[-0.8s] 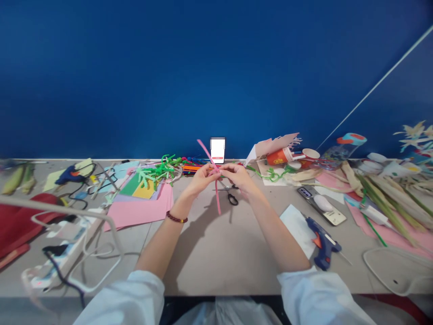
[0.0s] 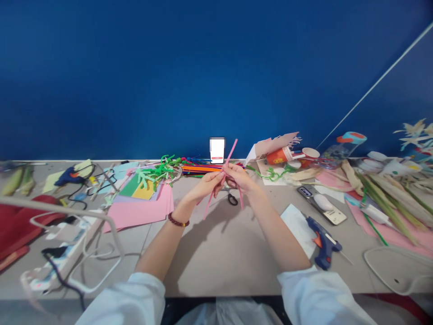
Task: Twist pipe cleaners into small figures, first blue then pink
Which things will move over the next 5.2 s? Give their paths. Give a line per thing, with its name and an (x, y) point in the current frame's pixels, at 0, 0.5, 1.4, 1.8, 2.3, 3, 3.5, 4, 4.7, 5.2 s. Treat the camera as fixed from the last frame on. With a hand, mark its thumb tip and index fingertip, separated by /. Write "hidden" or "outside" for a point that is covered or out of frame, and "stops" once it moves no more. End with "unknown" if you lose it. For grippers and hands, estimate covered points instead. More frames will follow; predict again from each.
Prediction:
left hand: (225, 174)/(222, 185) (223, 175)/(216, 186) (222, 172)/(218, 181) (224, 172)/(223, 179) (220, 173)/(221, 180) (218, 175)/(221, 172) (216, 173)/(219, 171) (215, 171)/(217, 171) (218, 169)/(213, 174) (217, 166)/(215, 169)
right hand: (222, 166)/(225, 173) (222, 164)/(225, 169) (219, 169)/(222, 173) (223, 168)/(223, 170) (222, 172)/(222, 172) (220, 171)/(222, 171) (219, 171)/(220, 171) (218, 170)/(219, 170) (221, 170)/(215, 171) (222, 170)/(218, 169)

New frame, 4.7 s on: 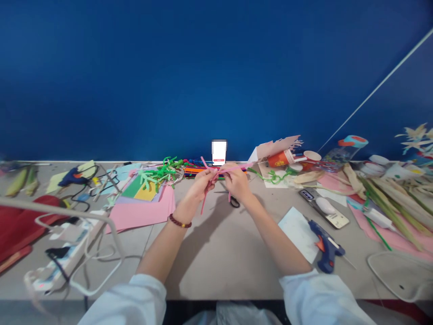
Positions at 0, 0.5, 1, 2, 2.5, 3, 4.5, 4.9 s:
right hand: (224, 172)/(217, 173) (224, 172)/(221, 171) (224, 179)/(225, 182) (222, 176)/(223, 179) (223, 172)/(223, 178) (222, 172)/(226, 176) (220, 173)/(223, 175) (221, 173)/(218, 176)

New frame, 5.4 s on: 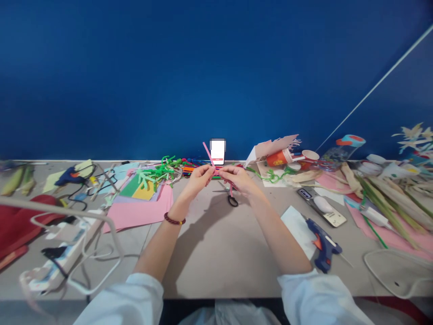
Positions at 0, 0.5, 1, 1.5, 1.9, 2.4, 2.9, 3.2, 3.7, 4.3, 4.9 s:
pink pipe cleaner figure: (216, 171) (216, 171) (218, 171) (216, 169) (215, 171) (216, 172) (220, 174) (219, 174) (223, 174) (230, 173) (231, 198)
left hand: (216, 167)/(213, 177) (214, 168)/(214, 173) (219, 175)/(220, 173) (217, 170)/(215, 174) (216, 168)/(213, 174) (221, 178)/(219, 173) (226, 181)/(224, 173) (226, 177)/(223, 174) (228, 177)/(225, 184) (230, 175)/(225, 186) (231, 202)/(221, 212)
right hand: (218, 172)/(218, 174) (217, 173)/(220, 176) (219, 173)/(222, 177) (219, 171)/(218, 173) (217, 172)/(217, 173) (219, 173)/(219, 171) (221, 171)/(222, 173) (221, 171)/(222, 171) (224, 168)/(223, 177) (228, 162)/(231, 167) (228, 186)/(235, 191)

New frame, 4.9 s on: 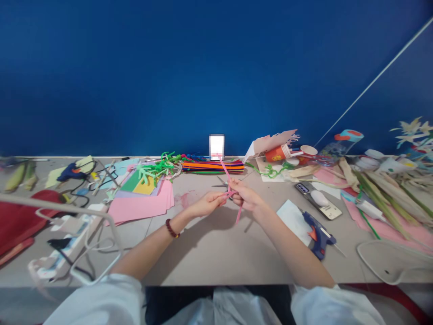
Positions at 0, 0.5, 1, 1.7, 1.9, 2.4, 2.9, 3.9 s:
pink pipe cleaner figure: (230, 191) (234, 203) (226, 206) (223, 206) (223, 206) (222, 203) (217, 210) (227, 213)
left hand: (229, 196)/(220, 206) (219, 206)/(219, 213) (220, 208)/(218, 215) (217, 205)/(221, 207) (218, 206)/(222, 207) (217, 203)/(218, 203) (214, 200)/(219, 208) (216, 210)/(218, 212)
right hand: (227, 180)/(234, 185) (230, 194)/(233, 197) (225, 206)/(227, 206) (225, 205)/(227, 204) (227, 205)/(226, 199) (226, 203)/(225, 202) (225, 210)/(218, 209) (223, 209)/(224, 212)

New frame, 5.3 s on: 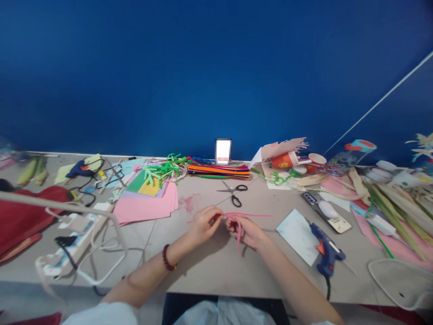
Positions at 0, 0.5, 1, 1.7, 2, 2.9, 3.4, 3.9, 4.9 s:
pink pipe cleaner figure: (233, 218) (226, 208) (226, 209) (229, 213) stops
left hand: (220, 217)/(224, 218) (222, 211)/(221, 217) (223, 212)/(222, 217) (223, 218)/(224, 222) (223, 217)/(226, 218) (226, 221)/(218, 222) (224, 218)/(221, 222) (223, 214)/(222, 218) (229, 222)/(225, 218)
right hand: (227, 218)/(228, 222) (230, 216)/(226, 206) (230, 215)/(226, 211) (226, 213)/(228, 219) (227, 213)/(229, 218) (226, 214)/(226, 218) (226, 214)/(229, 218) (228, 214)/(226, 214) (231, 212)/(228, 212)

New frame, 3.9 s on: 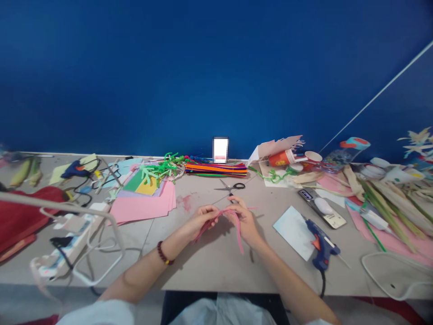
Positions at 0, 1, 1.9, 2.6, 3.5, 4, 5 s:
pink pipe cleaner figure: (225, 211) (225, 211) (220, 208) (215, 210) (226, 223) (220, 214) (220, 217)
left hand: (221, 212)/(220, 216) (227, 219)/(223, 216) (223, 211)/(218, 207) (217, 205)/(215, 209) (213, 223)/(219, 226) (210, 207)/(219, 212) (222, 218)/(217, 221)
right hand: (226, 212)/(224, 212) (229, 210)/(226, 210) (225, 223)/(217, 212) (220, 218)/(219, 214) (227, 215)/(228, 218) (233, 210)/(229, 211) (229, 216)/(225, 218)

